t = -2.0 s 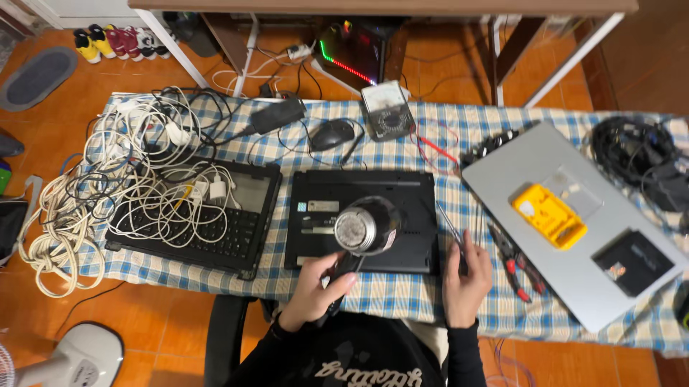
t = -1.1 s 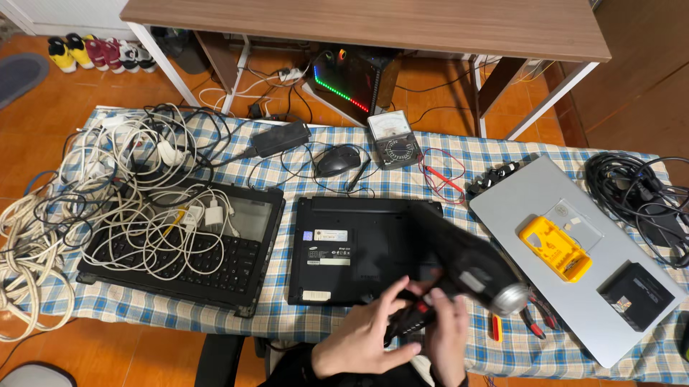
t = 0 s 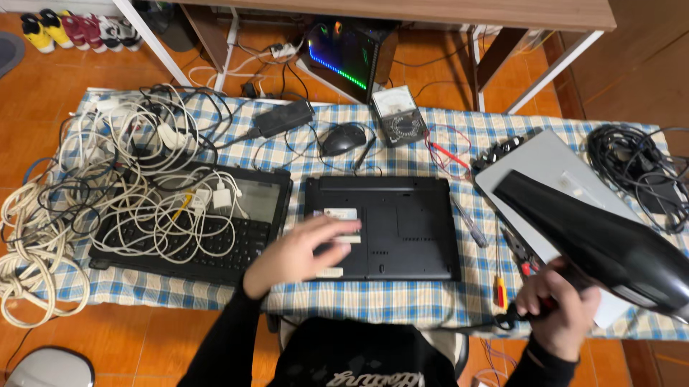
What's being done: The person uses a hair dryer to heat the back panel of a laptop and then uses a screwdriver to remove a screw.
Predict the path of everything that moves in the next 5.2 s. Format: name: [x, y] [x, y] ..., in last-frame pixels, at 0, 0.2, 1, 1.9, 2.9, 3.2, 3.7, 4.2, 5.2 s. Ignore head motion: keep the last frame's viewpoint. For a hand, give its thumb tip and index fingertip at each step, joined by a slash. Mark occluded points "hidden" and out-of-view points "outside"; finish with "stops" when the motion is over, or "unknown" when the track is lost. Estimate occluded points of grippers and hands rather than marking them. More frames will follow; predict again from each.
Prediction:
black hair dryer: [598, 245] [571, 247] [503, 246] [486, 223] [498, 223] [496, 228] [500, 239] [522, 246] [516, 234]
left hand: [347, 251]/[356, 226] [342, 229]/[349, 203] [398, 384]/[446, 383] [384, 386]/outside [375, 354]/[400, 338] [351, 231]/[355, 209] [347, 180]/[345, 164] [346, 179]/[345, 166] [340, 177]/[339, 163]
right hand: [553, 276]/[552, 272] [529, 270]/[527, 262] [476, 272]/[474, 263] [468, 253]/[463, 262] [477, 255]/[470, 248] [471, 261]/[467, 253] [468, 264]/[466, 255] [489, 273]/[485, 265] [485, 263]/[484, 255]

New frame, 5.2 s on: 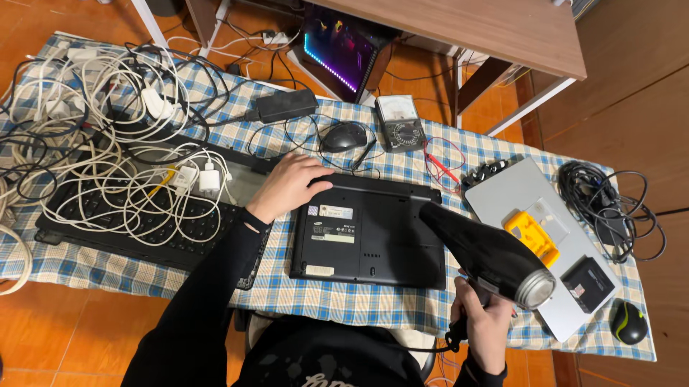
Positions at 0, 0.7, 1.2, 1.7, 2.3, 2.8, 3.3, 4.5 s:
black hair dryer: [492, 258] [464, 256] [451, 248] [430, 239] [395, 220] [388, 219] [379, 223] [383, 231]
left hand: [331, 186]/[330, 171] [326, 186]/[320, 170] [321, 183]/[321, 170] [316, 165]/[318, 164] [309, 154]/[315, 168] [311, 155]/[316, 169] [312, 157]/[315, 170] [314, 162]/[315, 172]
right hand: [462, 283]/[461, 276] [437, 277]/[433, 274] [425, 272]/[422, 268] [405, 269]/[404, 268] [374, 251]/[372, 250] [372, 251]/[371, 250] [365, 256]/[363, 256] [366, 260]/[366, 251]

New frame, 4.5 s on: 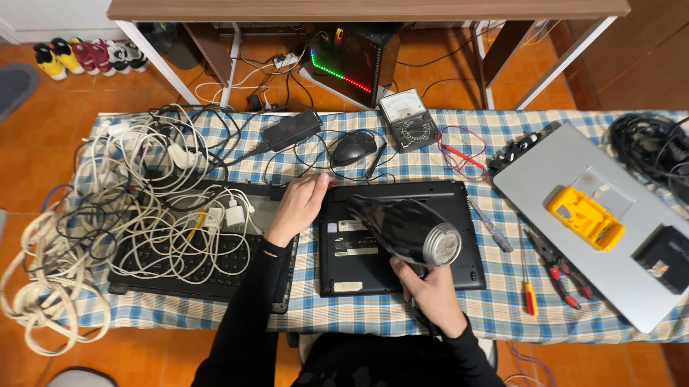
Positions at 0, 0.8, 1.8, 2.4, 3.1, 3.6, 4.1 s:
black hair dryer: [409, 229] [404, 232] [414, 242] [403, 235] [425, 244] [412, 239] [424, 234]
black laptop base with keyboard: [202, 245] [202, 245] [202, 245] [202, 245] [202, 245] [202, 245] [189, 251]
left hand: [325, 175]/[333, 183] [318, 176]/[327, 183] [394, 284]/[397, 282] [412, 276]/[386, 265] [376, 258]/[359, 242] [313, 194]/[309, 191] [255, 306]/[247, 279]
right hand: [395, 262]/[395, 252] [390, 265]/[391, 254] [395, 271]/[402, 256] [387, 268]/[390, 265] [400, 275]/[403, 278] [393, 270]/[391, 266] [402, 265]/[400, 259]

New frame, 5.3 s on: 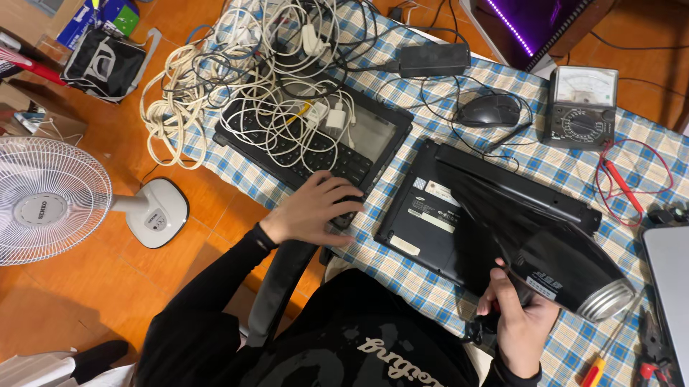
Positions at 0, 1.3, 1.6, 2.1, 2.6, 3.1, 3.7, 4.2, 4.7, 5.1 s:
black hair dryer: [544, 253] [545, 230] [543, 230] [550, 239] [558, 250] [570, 250] [552, 240] [520, 217] [566, 238] [628, 263]
coil of thick cream cable: [178, 110] [177, 110] [182, 106] [180, 107] [232, 111] stops
left hand: [353, 234]/[359, 208] [192, 83]/[173, 65] [188, 68]/[184, 64] [223, 103]/[216, 68] [415, 137]/[427, 105] [464, 167]/[468, 155] [460, 128]/[472, 118] [452, 118]/[471, 117] [452, 120]/[461, 132] [455, 125]/[469, 127]
right hand: [499, 273]/[497, 264] [501, 260]/[500, 251] [499, 262]/[499, 254] [503, 265]/[502, 257] [515, 272]/[512, 265] [526, 272]/[521, 271] [510, 261]/[507, 267] [489, 250]/[482, 252] [525, 265]/[519, 255] [570, 287]/[565, 277]

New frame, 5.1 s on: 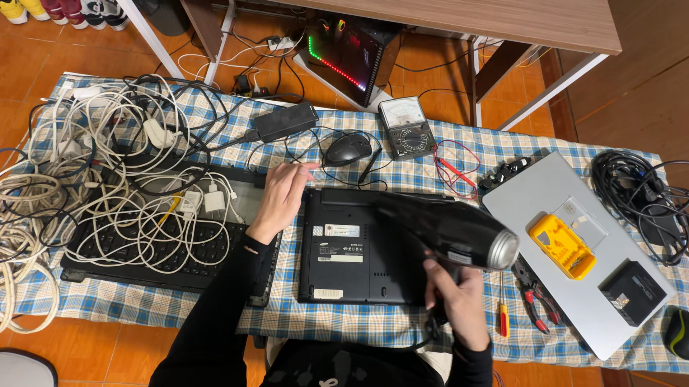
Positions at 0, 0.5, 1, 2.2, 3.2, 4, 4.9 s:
black hair dryer: [454, 231] [531, 249] [547, 260] [533, 274] [502, 277] [405, 298] [408, 300]
left hand: [303, 169]/[316, 165] [306, 175]/[318, 173] [311, 178]/[322, 180] [396, 252]/[402, 218] [318, 180]/[312, 176] [325, 209]/[323, 183] [324, 206]/[321, 187]
right hand: [431, 266]/[426, 258] [499, 277]/[495, 274] [514, 285]/[509, 283] [499, 294]/[496, 289] [468, 304]/[467, 296] [400, 337]/[398, 335] [402, 338]/[397, 333]

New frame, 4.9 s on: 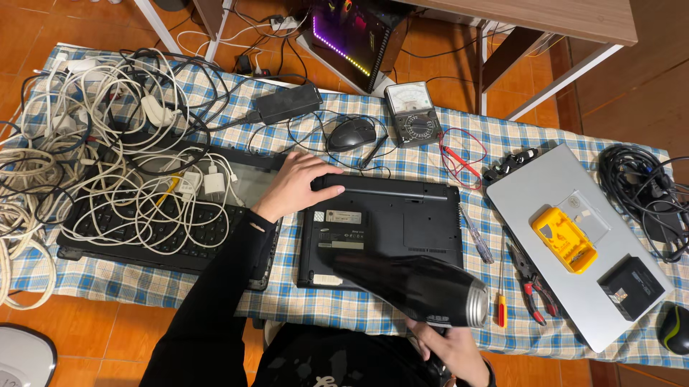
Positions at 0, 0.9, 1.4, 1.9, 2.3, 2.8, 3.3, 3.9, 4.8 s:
black hair dryer: [420, 289] [402, 288] [410, 293] [431, 309] [410, 317] [476, 328] [533, 317] [547, 325] [557, 303]
left hand: [342, 193]/[339, 174] [343, 193]/[341, 174] [343, 193]/[342, 173] [343, 192]/[341, 173] [344, 193]/[342, 174] [339, 177]/[342, 173] stops
right hand: [413, 325]/[408, 321] [397, 324]/[396, 327] [406, 332]/[401, 329] [421, 348]/[414, 330] [411, 355]/[398, 331] [465, 365]/[473, 333] [512, 355]/[518, 334] [524, 364]/[529, 361] [522, 332]/[528, 346]

